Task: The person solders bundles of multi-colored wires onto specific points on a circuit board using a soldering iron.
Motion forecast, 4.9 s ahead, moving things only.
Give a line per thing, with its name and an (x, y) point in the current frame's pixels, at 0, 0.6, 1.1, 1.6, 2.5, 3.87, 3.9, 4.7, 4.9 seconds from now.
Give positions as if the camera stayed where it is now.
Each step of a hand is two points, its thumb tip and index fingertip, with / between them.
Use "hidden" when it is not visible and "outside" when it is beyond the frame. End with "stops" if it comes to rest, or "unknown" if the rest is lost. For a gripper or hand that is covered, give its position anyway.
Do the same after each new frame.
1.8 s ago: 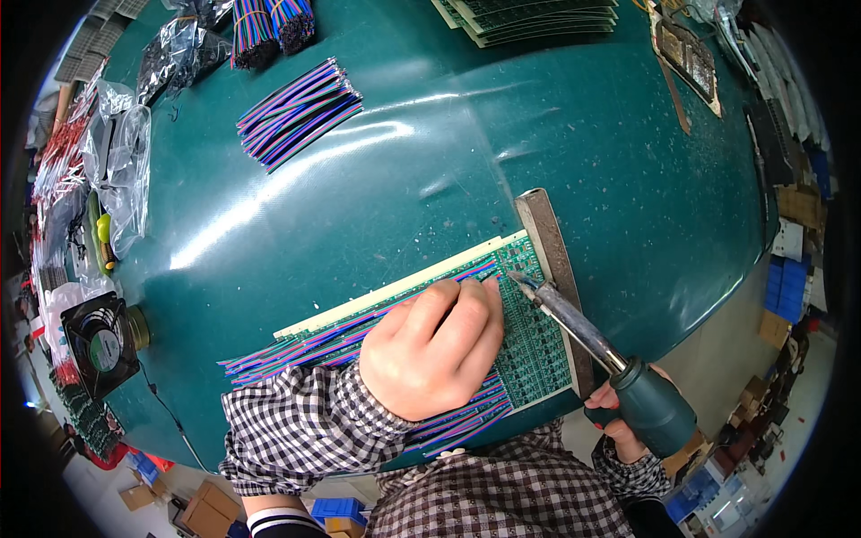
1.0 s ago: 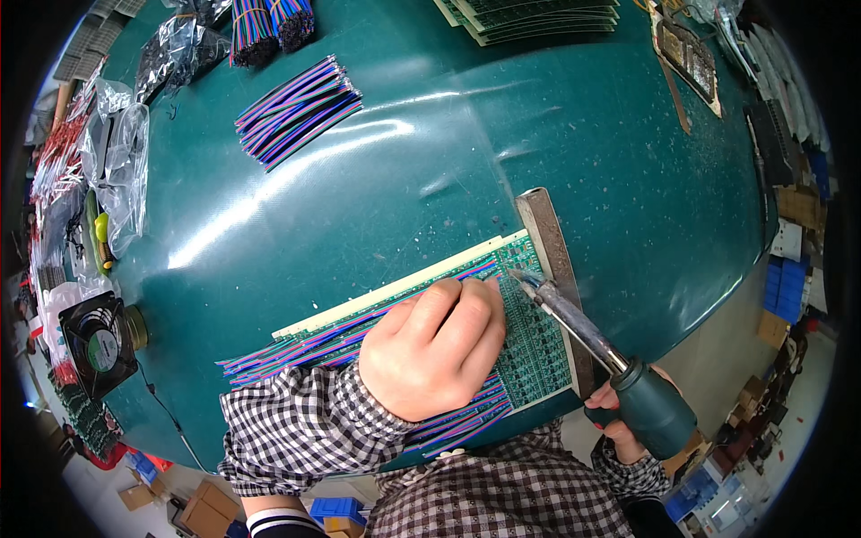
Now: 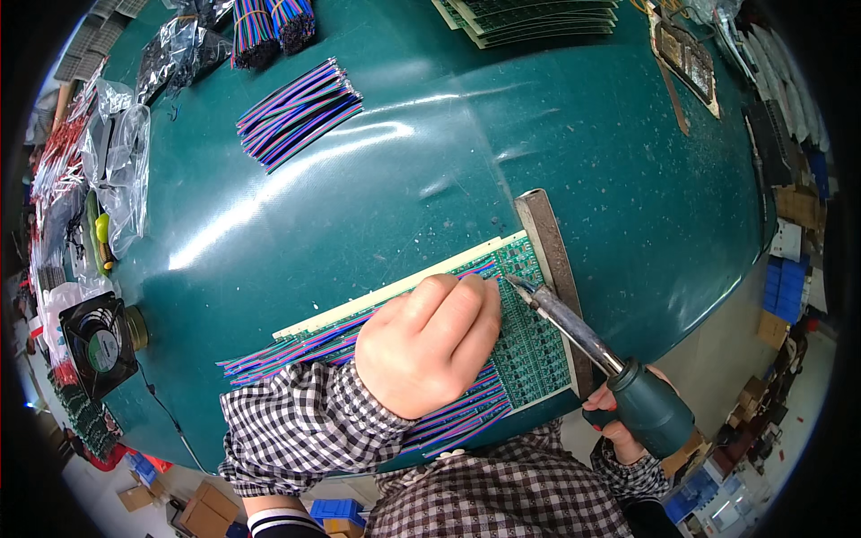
green soldering gun: (626, 375) (625, 375) (622, 374) (666, 344) (683, 291) (676, 348) (674, 352) (635, 377) (635, 379)
multi-colored ribbon wires: hidden hidden hidden hidden (330, 141) (488, 282) stops
right hand: (591, 431)/(591, 396) (588, 431)/(592, 395) (590, 427)/(593, 392) (666, 398)/(632, 341) (696, 318)/(654, 298) (679, 404)/(650, 351) (672, 411)/(647, 354) (607, 430)/(600, 398) (606, 431)/(600, 401)

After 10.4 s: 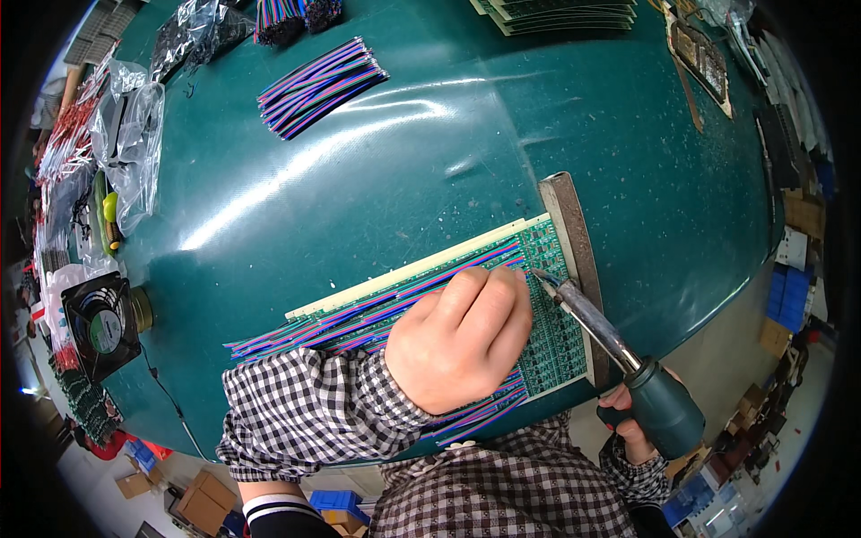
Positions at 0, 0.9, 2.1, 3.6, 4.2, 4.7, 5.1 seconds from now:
green soldering gun: (642, 373) (649, 372) (643, 374) (706, 298) (707, 279) (710, 279) (712, 301)
multi-colored ribbon wires: hidden hidden hidden hidden (350, 158) (337, 177) (420, 219)
right hand: (609, 428)/(605, 400) (616, 425)/(608, 395) (609, 429)/(606, 401) (713, 336)/(675, 306) (716, 310)/(682, 288) (721, 302)/(685, 281) (719, 343)/(683, 306)

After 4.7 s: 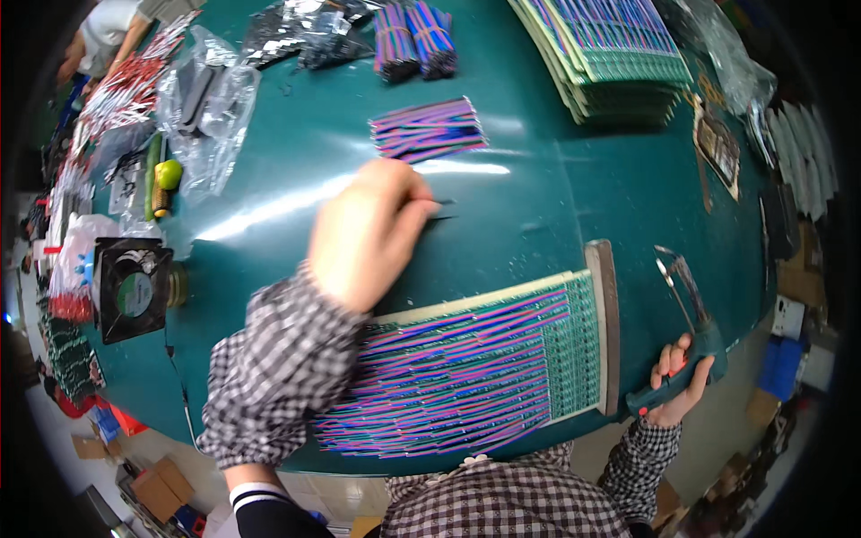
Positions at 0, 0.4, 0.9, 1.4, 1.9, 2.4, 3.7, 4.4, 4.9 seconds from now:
green soldering gun: (704, 336) (704, 354) (695, 375) (663, 405) (653, 410) (641, 412) (646, 411) (640, 413) (638, 413)
multi-colored ribbon wires: (436, 210) (496, 259) (559, 313) (560, 315) (561, 313) (561, 316) stops
left hand: (423, 206)/(415, 197) (546, 341)/(567, 323) (535, 354)/(562, 317) (536, 357)/(562, 322) (537, 355)/(563, 320) (537, 355)/(564, 321) (535, 357)/(562, 322) stops
right hand: (711, 355)/(682, 337) (707, 387)/(679, 357) (697, 417)/(671, 378) (646, 453)/(640, 402) (623, 457)/(640, 406) (613, 454)/(612, 432) (617, 452)/(613, 430) (610, 454)/(612, 432) (605, 453)/(613, 428)

